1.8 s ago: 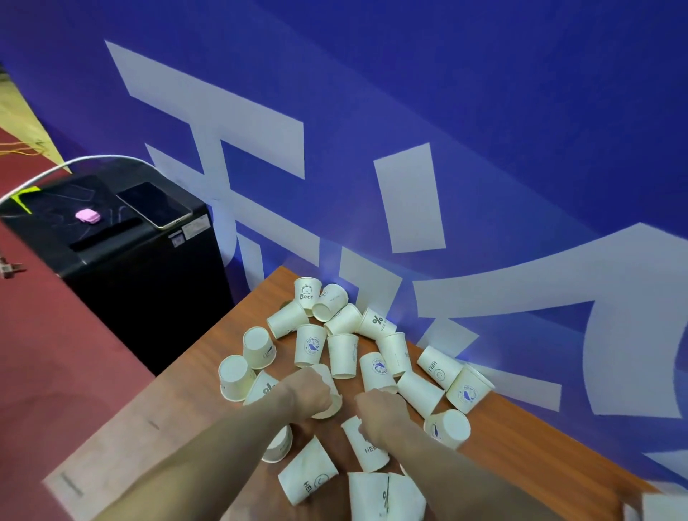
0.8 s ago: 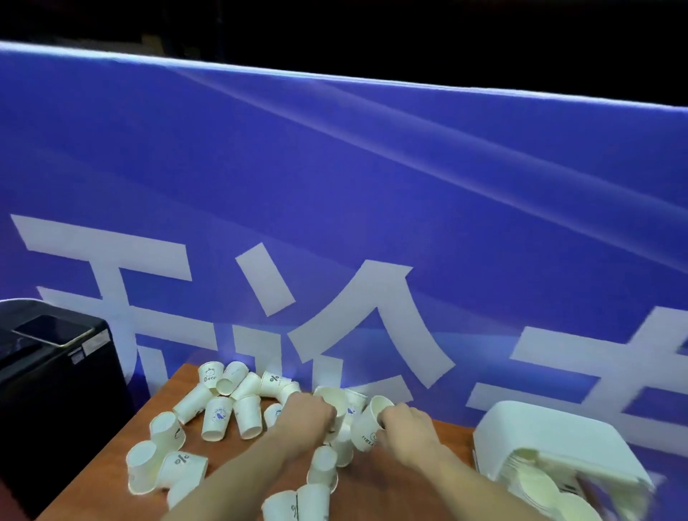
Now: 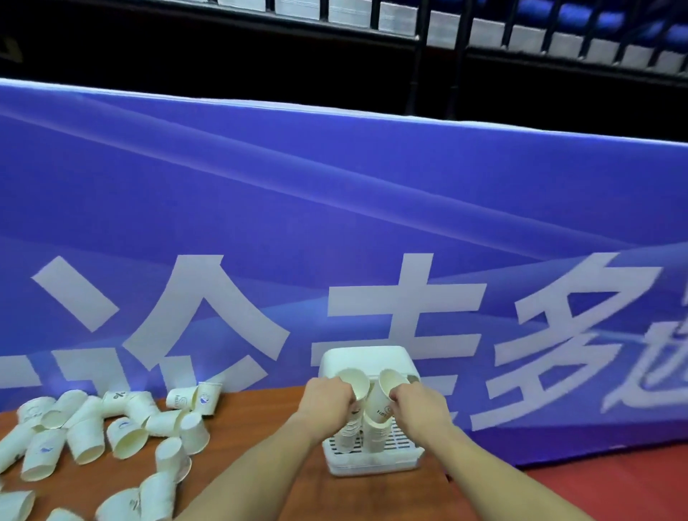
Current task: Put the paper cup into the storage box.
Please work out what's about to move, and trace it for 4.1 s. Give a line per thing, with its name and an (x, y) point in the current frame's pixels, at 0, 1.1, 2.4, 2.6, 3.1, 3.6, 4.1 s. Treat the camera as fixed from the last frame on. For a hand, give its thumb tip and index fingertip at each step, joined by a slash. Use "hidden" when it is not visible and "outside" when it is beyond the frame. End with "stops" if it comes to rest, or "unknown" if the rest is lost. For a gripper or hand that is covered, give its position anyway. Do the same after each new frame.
white paper cup: (353, 389) (382, 408) hidden hidden hidden hidden hidden
white paper cup with black lettering: (383, 395) (419, 407) (376, 398) (372, 399) (379, 401) (375, 417) (376, 414)
left hand: (353, 398)/(340, 406) (375, 417)/(371, 421) (352, 403)/(344, 402) (351, 405)/(343, 407) (364, 390)/(357, 391) (361, 404)/(353, 402) (343, 376)/(335, 372)
right hand: (396, 400)/(396, 405) (431, 417)/(427, 420) (392, 404)/(383, 404) (383, 409)/(374, 410) (398, 409)/(393, 410) (395, 427)/(389, 424) (361, 368)/(363, 359)

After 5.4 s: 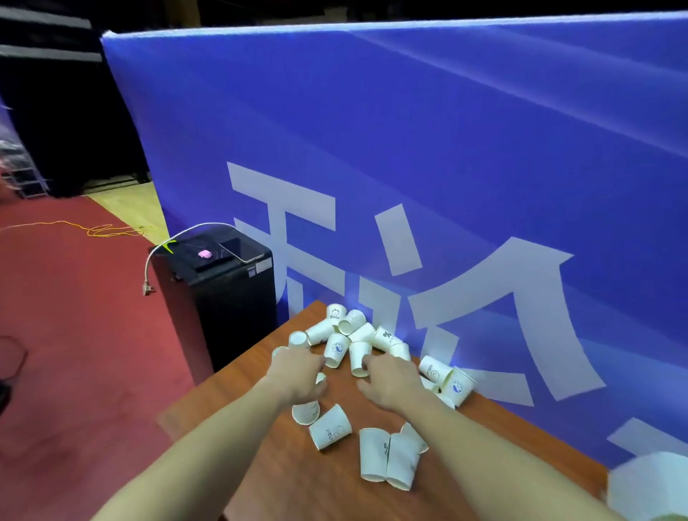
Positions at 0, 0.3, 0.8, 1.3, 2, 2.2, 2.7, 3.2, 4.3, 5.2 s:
white paper cup with percent sign: (319, 381) (319, 381) (319, 381) (315, 375) (376, 351) (423, 363) (651, 485) outside outside hidden
white paper cup with round black logo: (330, 428) (330, 428) (330, 428) (333, 413) (408, 369) (473, 382) outside outside outside outside
left hand: (326, 380)/(319, 369) (309, 372)/(303, 363) (301, 362)/(296, 364) (306, 361)/(302, 362) (376, 341)/(370, 340) (430, 357)/(422, 356) outside outside outside outside
right hand: (359, 375)/(366, 368) (339, 376)/(347, 369) (332, 396)/(343, 396) (333, 399)/(340, 397) (411, 365)/(419, 369) (481, 383)/(498, 395) outside outside outside outside

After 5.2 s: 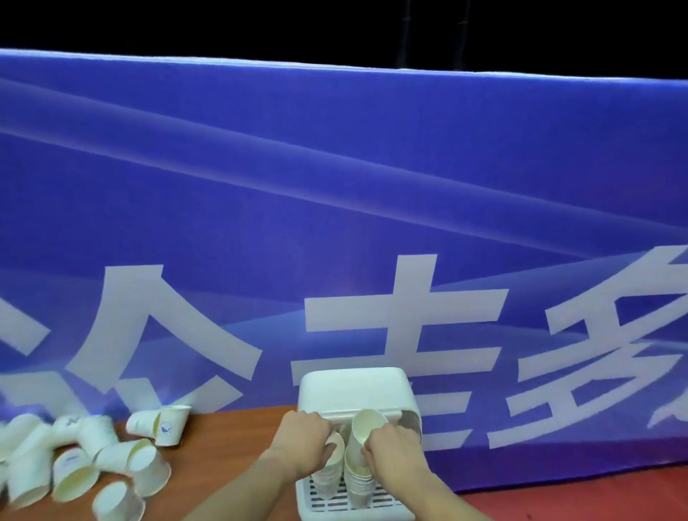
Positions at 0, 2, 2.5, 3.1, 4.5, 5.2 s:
white paper cup with round black logo: (364, 438) hidden hidden hidden (334, 480) hidden
white paper cup with percent sign: outside outside outside outside (251, 414) (372, 430)
white paper cup: outside outside outside outside (270, 409) (405, 442)
left hand: (335, 439)/(326, 430) outside unknown
right hand: (371, 441)/(376, 444) (43, 489)/(62, 479) outside/(47, 519) outside (278, 399)/(282, 405) (406, 437)/(415, 437)

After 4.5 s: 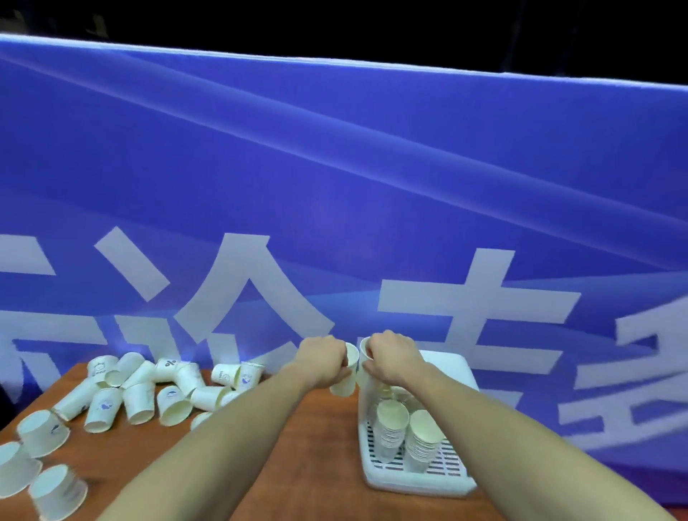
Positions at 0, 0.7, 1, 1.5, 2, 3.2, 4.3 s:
white paper cup with percent sign: (345, 370) (447, 401) (441, 413) (436, 429) hidden hidden hidden
white paper cup: (367, 365) (480, 415) (480, 438) (477, 433) (441, 400) (426, 417) (430, 424)
left hand: (348, 365)/(340, 367) (450, 409)/(433, 411) (445, 424)/(426, 425) (435, 435)/(419, 427) (422, 407)/(411, 397) (406, 428)/(395, 418) (420, 428)/(403, 443)
right hand: (374, 358)/(381, 362) (482, 410)/(491, 412) (483, 435)/(490, 436) (479, 432)/(488, 434) (441, 398)/(450, 401) (440, 423)/(430, 420) (444, 427)/(450, 425)

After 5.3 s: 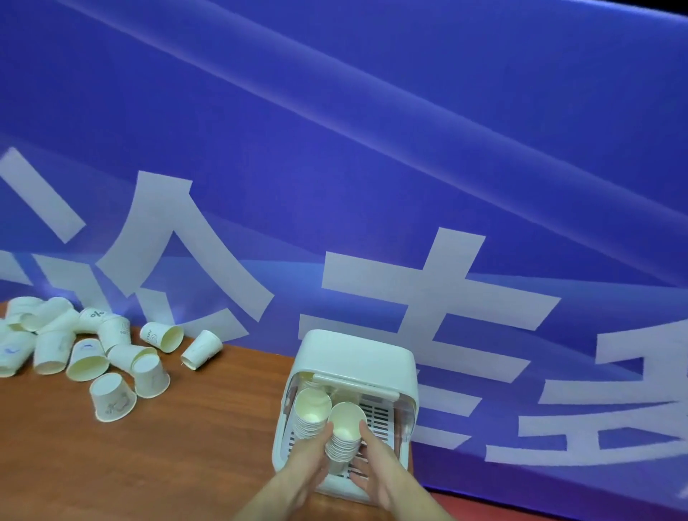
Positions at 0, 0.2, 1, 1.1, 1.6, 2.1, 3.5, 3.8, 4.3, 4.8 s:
white paper cup: (347, 420) (351, 414) (348, 408) (347, 409) (334, 434) hidden hidden hidden hidden hidden
white paper cup with bear print: outside outside outside outside outside outside outside outside outside (86, 374)
white paper cup with blue logo: (87, 360) (87, 360) (87, 360) (87, 360) (87, 360) (87, 360) (75, 357) (71, 363) (60, 344) (159, 344)
left hand: (336, 430)/(338, 439) (340, 423)/(343, 432) (336, 416)/(334, 437) (332, 419)/(329, 444) (217, 362)/(213, 373) outside outside outside outside (74, 367)/(72, 372)
right hand: (357, 424)/(350, 438) (361, 417)/(353, 429) (364, 409)/(361, 422) (365, 419)/(356, 435) (267, 342)/(267, 366) (33, 301)/(65, 319) (83, 351)/(84, 343) (86, 341)/(86, 345) (81, 326)/(81, 328) (181, 338)/(184, 339)

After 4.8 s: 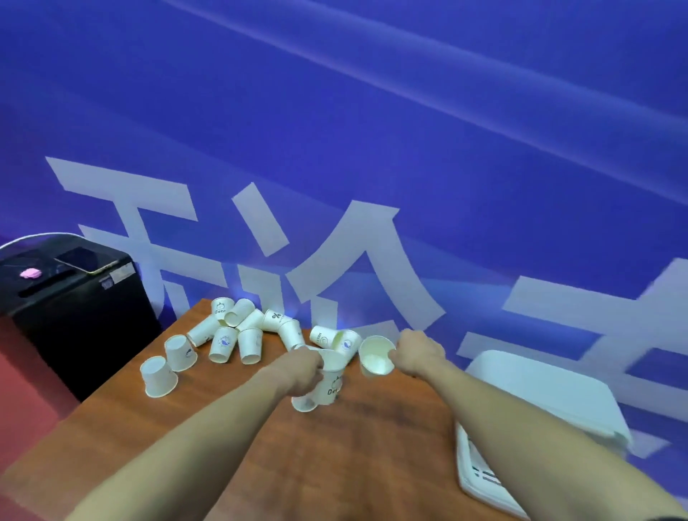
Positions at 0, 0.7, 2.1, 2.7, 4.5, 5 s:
white paper cup with bear print: (328, 377) (549, 445) (588, 501) (585, 509) hidden hidden
white paper cup with blue logo: (377, 356) (601, 437) (639, 477) (589, 491) hidden hidden
left hand: (322, 370)/(316, 374) (550, 454)/(530, 447) (585, 519)/(575, 489) (536, 504)/(521, 485) unknown
right hand: (400, 353)/(402, 355) (639, 444)/(655, 455) (677, 492)/outside (618, 498)/(625, 508) (351, 343)/(362, 348) (340, 335)/(345, 335)

